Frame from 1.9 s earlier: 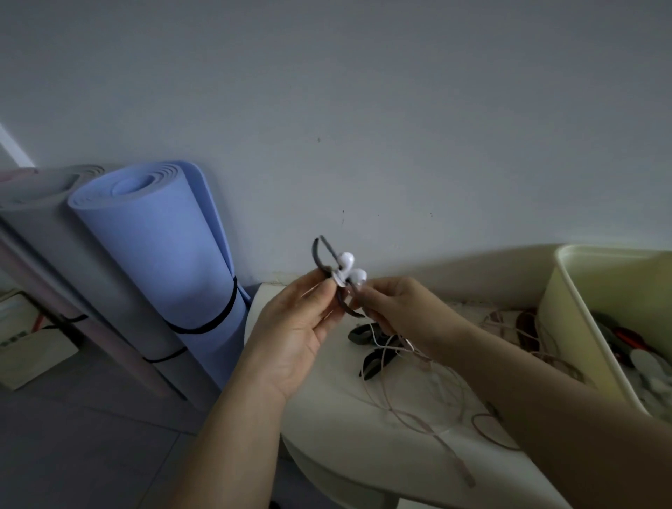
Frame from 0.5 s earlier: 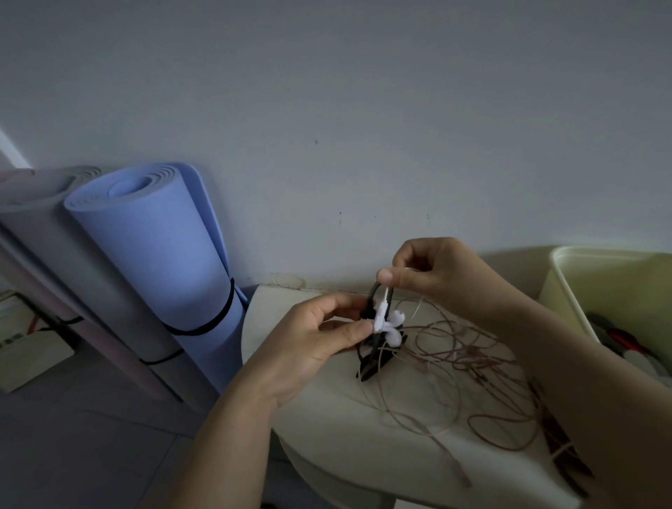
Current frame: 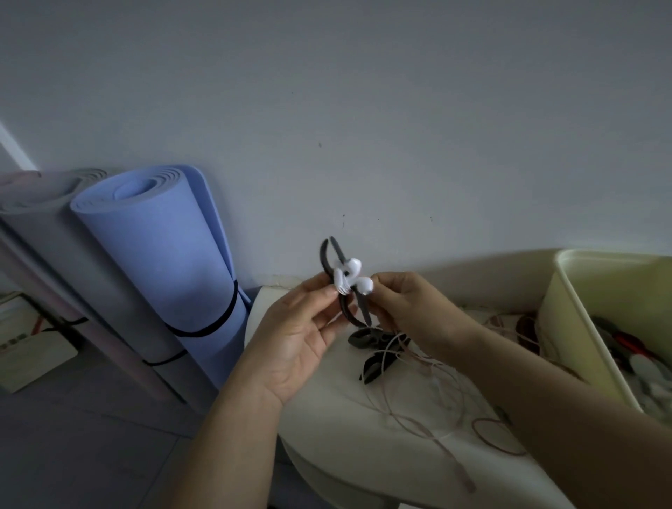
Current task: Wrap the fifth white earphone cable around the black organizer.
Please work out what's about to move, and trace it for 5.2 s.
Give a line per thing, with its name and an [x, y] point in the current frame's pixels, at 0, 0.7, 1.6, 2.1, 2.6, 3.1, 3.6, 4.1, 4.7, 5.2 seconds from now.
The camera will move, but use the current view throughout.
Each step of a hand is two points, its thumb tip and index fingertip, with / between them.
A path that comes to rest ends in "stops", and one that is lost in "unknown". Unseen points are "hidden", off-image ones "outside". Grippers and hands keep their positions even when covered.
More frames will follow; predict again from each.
white wired earphones: [350, 278] [361, 304] [332, 271] [354, 296] [376, 326] [365, 291] [324, 275] [376, 311] [386, 327] [317, 275]
black cable organizer: [340, 283] [350, 294] [323, 276] [341, 295] [366, 313] [355, 291] [317, 285] [359, 303] [373, 314] [310, 283]
left hand: [341, 283]/[356, 267] [354, 305]/[352, 289] [328, 283]/[338, 260] [346, 296]/[340, 284] [368, 326]/[373, 307] [360, 296]/[370, 281] [319, 285]/[320, 279] [368, 308]/[361, 296] [368, 327]/[380, 308] [308, 279]/[314, 276]
right hand: [352, 277]/[369, 312] [373, 271]/[370, 282] [354, 294]/[348, 315] [360, 290]/[362, 304] [375, 277]/[389, 284] [351, 287]/[362, 304] [352, 307]/[346, 313] [370, 290]/[372, 294] [385, 278]/[390, 280] [342, 313]/[337, 320]

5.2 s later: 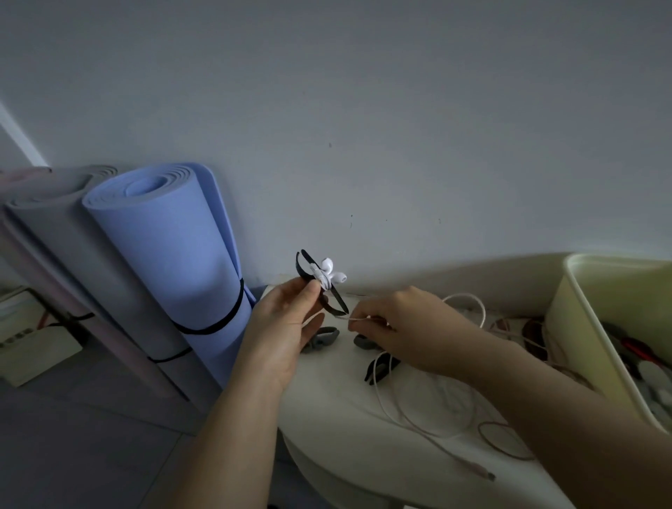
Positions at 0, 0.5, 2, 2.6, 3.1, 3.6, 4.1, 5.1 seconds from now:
white wired earphones: [326, 275] [333, 285] [332, 273] [364, 304] [392, 323] [367, 280] [331, 281] [392, 328]
black cable organizer: [318, 283] [326, 295] [326, 283] [351, 300] [381, 308] [358, 281] [326, 288] [379, 317]
left hand: [316, 279]/[323, 276] [328, 287]/[335, 284] [326, 279]/[331, 271] [360, 300]/[351, 288] [377, 321]/[383, 302] [362, 288]/[363, 267] [324, 283]/[321, 276] [373, 328]/[385, 310]
right hand: [351, 314]/[345, 321] [351, 310]/[357, 322] [359, 309]/[355, 316] [376, 289]/[377, 298] [392, 264]/[401, 276] [369, 286]/[366, 306] [365, 296]/[374, 307] [394, 262]/[393, 267]

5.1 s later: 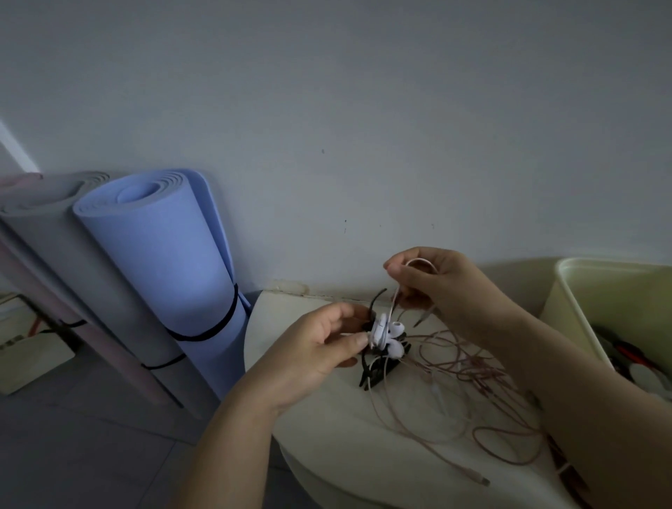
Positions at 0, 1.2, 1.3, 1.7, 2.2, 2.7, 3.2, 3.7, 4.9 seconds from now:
white wired earphones: [385, 334] [292, 282] [304, 286] [439, 273] [385, 322] [387, 302] [312, 283] [355, 317] [358, 315]
black cable organizer: [373, 323] [295, 291] [304, 295] [450, 274] [377, 312] [376, 299] [310, 294] [343, 309] [365, 298]
left hand: [366, 335]/[378, 316] [292, 291]/[298, 285] [302, 291]/[309, 284] [375, 318]/[377, 301] [370, 322]/[378, 303] [372, 311]/[378, 287] [308, 293]/[317, 287] [352, 305]/[342, 296] [347, 300]/[362, 294]
right hand: [386, 268]/[386, 273] [353, 310]/[360, 322] [357, 298]/[364, 312] [382, 265]/[382, 276] [392, 261]/[387, 279] [379, 297]/[376, 314] [341, 315]/[334, 322] [350, 296]/[355, 314] [386, 284]/[381, 291]

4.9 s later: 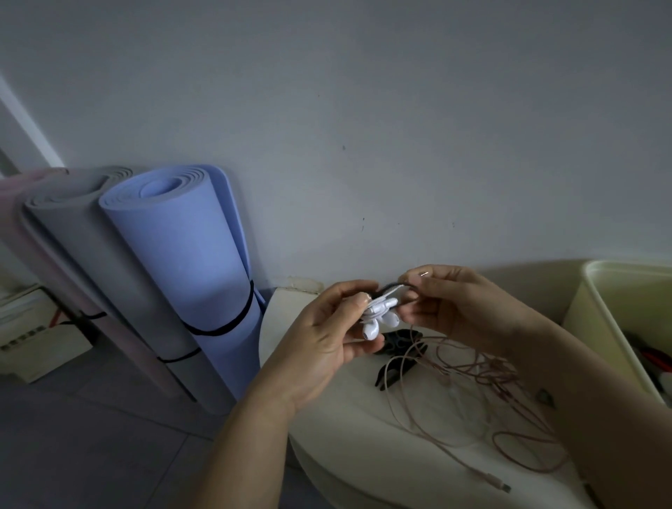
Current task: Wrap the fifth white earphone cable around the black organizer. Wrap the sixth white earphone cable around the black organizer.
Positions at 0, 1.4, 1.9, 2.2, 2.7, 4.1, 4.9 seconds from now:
white wired earphones: [379, 313] [344, 306] [367, 313] [372, 315] [364, 298] hidden hidden
black cable organizer: [386, 295] [352, 309] [360, 301] [366, 302] [367, 306] hidden hidden
left hand: [369, 297]/[383, 291] [324, 258]/[388, 277] [367, 282]/[383, 272] [369, 284]/[390, 278] [374, 296]/[396, 270] [512, 347]/[543, 317] [451, 411]/[458, 373]
right hand: [407, 281]/[403, 288] [356, 303]/[358, 282] [363, 301]/[354, 261] [368, 304]/[361, 265] [373, 303]/[359, 263] outside [489, 425]/[461, 416]

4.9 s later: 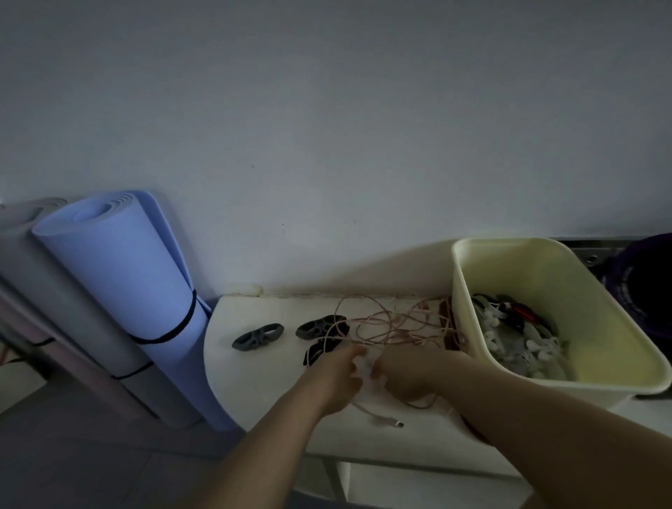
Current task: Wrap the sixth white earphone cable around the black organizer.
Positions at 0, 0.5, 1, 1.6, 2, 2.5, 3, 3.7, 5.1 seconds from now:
white wired earphones: [366, 369] [382, 293] [375, 162] [321, 21] [326, 31] [344, 112] [356, 22] [281, 17] [188, 238]
left hand: [360, 374]/[368, 344] [370, 310]/[368, 294] [378, 176]/[359, 149] outside [256, 24]/[303, 75] [281, 96]/[316, 116] [348, 114]/[336, 102] outside [159, 229]/[163, 239]
right hand: [388, 380]/[373, 378] [372, 258]/[365, 251] [363, 87]/[344, 74] [427, 130]/[413, 134] [467, 71]/[429, 100] [396, 10]/[378, 56] outside [330, 106]/[363, 67] [278, 254]/[287, 236]

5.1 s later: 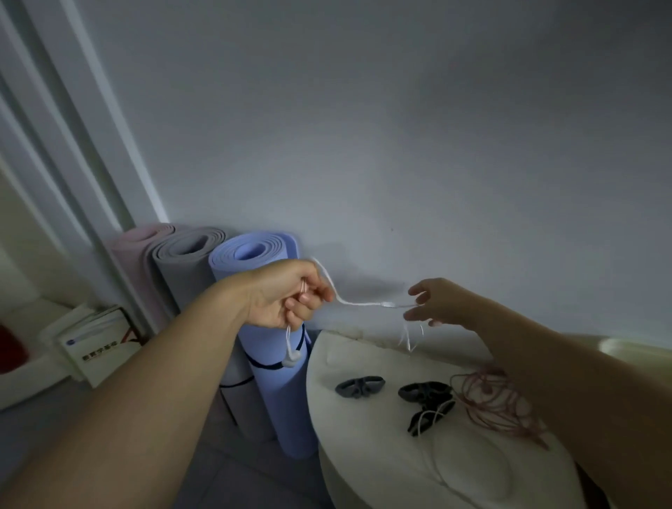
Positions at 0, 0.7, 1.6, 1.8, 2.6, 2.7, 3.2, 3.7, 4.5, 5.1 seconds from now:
white wired earphones: [346, 302] [351, 292] [402, 326] [388, 278] [401, 311] [400, 312] [387, 305] [381, 294] [383, 237] [394, 337]
black cable organizer: [428, 418] [424, 424] [397, 280] [366, 262] [351, 278] [356, 272] [351, 265] [371, 254] [393, 265] [381, 315]
left hand: [320, 288]/[327, 301] [342, 285]/[363, 280] [403, 273]/[411, 292] [367, 247]/[385, 262] [357, 272]/[368, 277] [357, 265]/[372, 272] [365, 266]/[387, 245] [361, 235]/[380, 244] [396, 269]/[403, 259] [380, 314]/[385, 326]
right hand: [404, 317]/[408, 296] [425, 422]/[406, 393] [422, 258]/[396, 270] [399, 280]/[385, 304] [385, 257]/[394, 264] [380, 257]/[390, 263] [361, 247]/[369, 251] [362, 224]/[370, 230] [367, 126]/[378, 139] [424, 275]/[419, 275]

